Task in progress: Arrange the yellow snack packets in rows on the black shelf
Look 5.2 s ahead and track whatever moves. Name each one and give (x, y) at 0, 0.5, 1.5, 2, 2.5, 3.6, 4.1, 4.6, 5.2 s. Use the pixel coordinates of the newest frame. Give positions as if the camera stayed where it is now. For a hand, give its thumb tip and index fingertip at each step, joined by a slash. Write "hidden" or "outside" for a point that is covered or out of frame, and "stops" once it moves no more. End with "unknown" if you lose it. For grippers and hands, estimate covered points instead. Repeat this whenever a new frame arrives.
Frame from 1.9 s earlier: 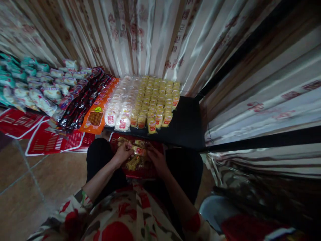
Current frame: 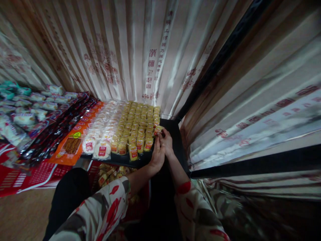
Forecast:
yellow snack packet with red label: hidden hidden hidden hidden hidden hidden (113, 180) (122, 179) (134, 178)
left hand: (162, 145)/(158, 136) (160, 140)/(157, 134) (159, 139)/(159, 133) (160, 140)/(158, 134) (162, 151)/(164, 143) (104, 183)/(104, 179) (108, 182)/(110, 179) (117, 177)/(119, 173) (128, 179)/(129, 171)
right hand: (158, 133)/(159, 129) (158, 132)/(160, 126) (158, 134)/(158, 127) (157, 134)/(160, 126) (162, 145)/(163, 138) unknown

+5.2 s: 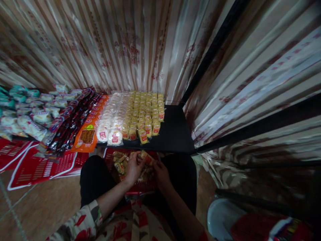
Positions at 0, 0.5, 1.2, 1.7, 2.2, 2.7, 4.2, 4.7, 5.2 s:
yellow snack packet with red label: (147, 158) (161, 148) (172, 124) (163, 118) stops
left hand: (142, 160)/(141, 153) (157, 152)/(161, 145) (173, 138)/(172, 126) (170, 131)/(168, 124) (169, 129)/(165, 123) (168, 129)/(166, 123) (137, 159)/(136, 155) unknown
right hand: (152, 161)/(153, 163) (165, 155)/(168, 147) (170, 129)/(173, 127) (164, 122)/(165, 120) (163, 122)/(163, 117) (164, 123)/(163, 117) (142, 160)/(140, 157) (141, 161)/(138, 157) unknown

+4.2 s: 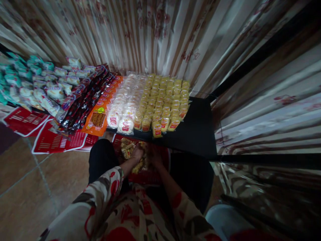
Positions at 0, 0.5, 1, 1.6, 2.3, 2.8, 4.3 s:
yellow snack packet with red label: hidden hidden (145, 147) (154, 159) (185, 145) (189, 124) (184, 118)

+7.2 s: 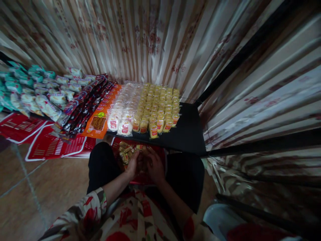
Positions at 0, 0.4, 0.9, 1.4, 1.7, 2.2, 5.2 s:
yellow snack packet with red label: (142, 152) (148, 152) (163, 150) (177, 148) (181, 135) (176, 126) (174, 126)
right hand: (149, 160)/(146, 157) (156, 165)/(150, 157) (171, 157)/(174, 151) (178, 151)/(181, 148) (183, 138)/(186, 131) (179, 127)/(180, 120) (159, 140)/(158, 134)

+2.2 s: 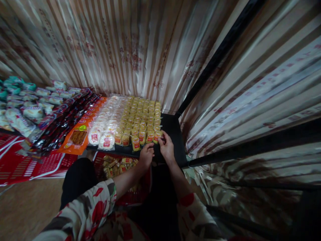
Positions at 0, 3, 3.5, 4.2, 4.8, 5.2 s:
right hand: (159, 138)/(161, 131) (140, 152)/(140, 146) (138, 149)/(135, 144) (138, 149)/(135, 141) (131, 170)/(127, 164) unknown

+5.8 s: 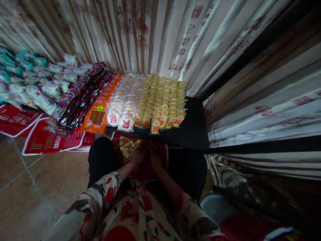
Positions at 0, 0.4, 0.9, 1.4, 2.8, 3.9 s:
yellow snack packet with red label: hidden (153, 152) (163, 155) (171, 157) (180, 125) (180, 123)
right hand: (149, 156)/(146, 147) (158, 160)/(157, 150) (168, 162)/(166, 153) (179, 157)/(172, 155) (181, 128)/(182, 122) (181, 128)/(182, 126)

